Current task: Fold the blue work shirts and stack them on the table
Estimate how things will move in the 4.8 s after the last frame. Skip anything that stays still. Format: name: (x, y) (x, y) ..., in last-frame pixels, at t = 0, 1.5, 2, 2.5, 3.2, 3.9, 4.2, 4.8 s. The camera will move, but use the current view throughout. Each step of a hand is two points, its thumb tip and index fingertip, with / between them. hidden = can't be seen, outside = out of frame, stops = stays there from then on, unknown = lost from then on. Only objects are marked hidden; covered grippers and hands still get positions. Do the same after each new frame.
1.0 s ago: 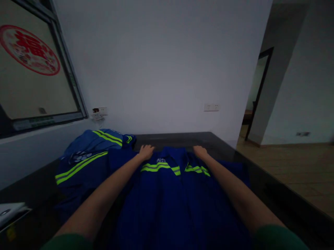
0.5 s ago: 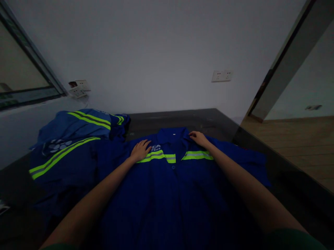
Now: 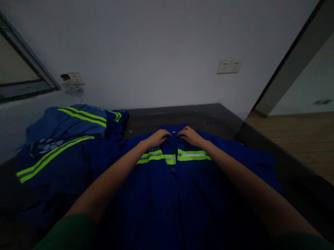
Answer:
blue work shirt with reflective stripe: (177, 194) (180, 190) (178, 188) (177, 180) (178, 181) (177, 177) (173, 177) (170, 176)
pile of blue work shirts: (68, 144) (68, 144) (60, 142) (52, 140) (88, 128) stops
left hand: (166, 139)/(171, 137) (128, 143)/(127, 139) unknown
right hand: (182, 138)/(177, 136) (174, 149)/(174, 140) (171, 154)/(171, 144) (172, 146)/(173, 138) (172, 146)/(173, 137) (250, 143)/(255, 148) (258, 137)/(258, 140) (228, 132)/(227, 129)

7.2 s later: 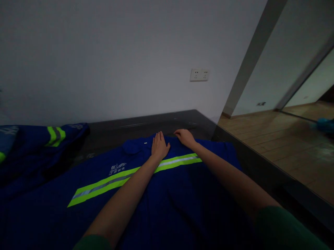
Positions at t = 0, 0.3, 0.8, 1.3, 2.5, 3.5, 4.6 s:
right hand: (177, 135)/(174, 135) (166, 138)/(164, 137) (164, 134)/(166, 135) (169, 132)/(169, 132) (178, 135)/(179, 136) (189, 137)/(191, 138) (216, 139)/(220, 143)

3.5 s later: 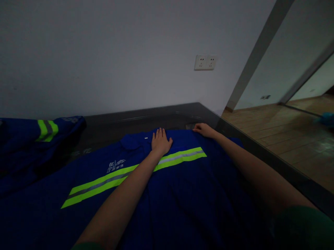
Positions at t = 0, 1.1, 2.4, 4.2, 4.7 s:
blue work shirt with reflective stripe: (152, 205) (152, 202) (156, 219) (157, 227) outside
left hand: (170, 137)/(163, 129) (170, 137)/(163, 129) (185, 161)/(184, 152) (17, 220)/(25, 209) outside
right hand: (192, 131)/(194, 132) (221, 134)/(226, 138) (246, 169)/(244, 164) (237, 151)/(233, 144) (244, 170)/(238, 156)

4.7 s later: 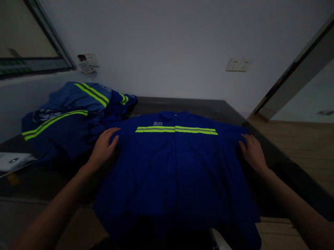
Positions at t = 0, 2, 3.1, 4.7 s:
blue work shirt with reflective stripe: (176, 163) (179, 173) stops
left hand: (119, 137)/(121, 130) (90, 208)/(91, 198) (121, 141)/(120, 139) (105, 180)/(100, 178)
right hand: (239, 141)/(240, 135) (287, 215)/(285, 225) (241, 153)/(242, 153) (262, 182)/(262, 184)

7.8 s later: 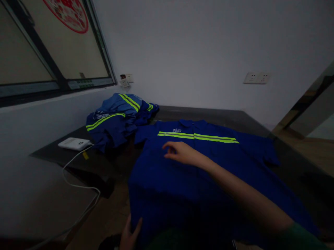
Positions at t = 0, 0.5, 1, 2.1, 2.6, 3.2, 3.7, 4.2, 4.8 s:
blue work shirt with reflective stripe: (201, 172) (197, 164) (214, 171) (214, 172) (212, 169) (211, 168) (210, 166) (212, 171) (211, 167)
right hand: (166, 157)/(162, 150) (146, 136)/(146, 135) (197, 122)/(195, 121) (189, 134)/(184, 132) (175, 139)/(177, 138) (171, 142)/(175, 141) (173, 143)/(175, 141) (173, 151)/(176, 147) (192, 142)/(189, 138)

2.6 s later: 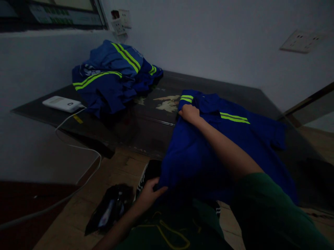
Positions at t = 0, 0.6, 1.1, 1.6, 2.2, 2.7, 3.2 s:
blue work shirt with reflective stripe: (219, 147) (217, 146) (217, 144) (216, 148) (217, 144) (213, 136) (209, 132)
left hand: (168, 186)/(169, 182) (157, 184)/(157, 178) (161, 176)/(160, 167) (168, 173)/(168, 170) (168, 154)/(172, 151) (190, 84)/(191, 85) (194, 88)/(189, 93)
right hand: (181, 112)/(183, 110) (176, 115)/(180, 115) (179, 115)/(181, 115) (178, 124)/(181, 121) (201, 117)/(198, 112) (209, 115)/(204, 106) unknown

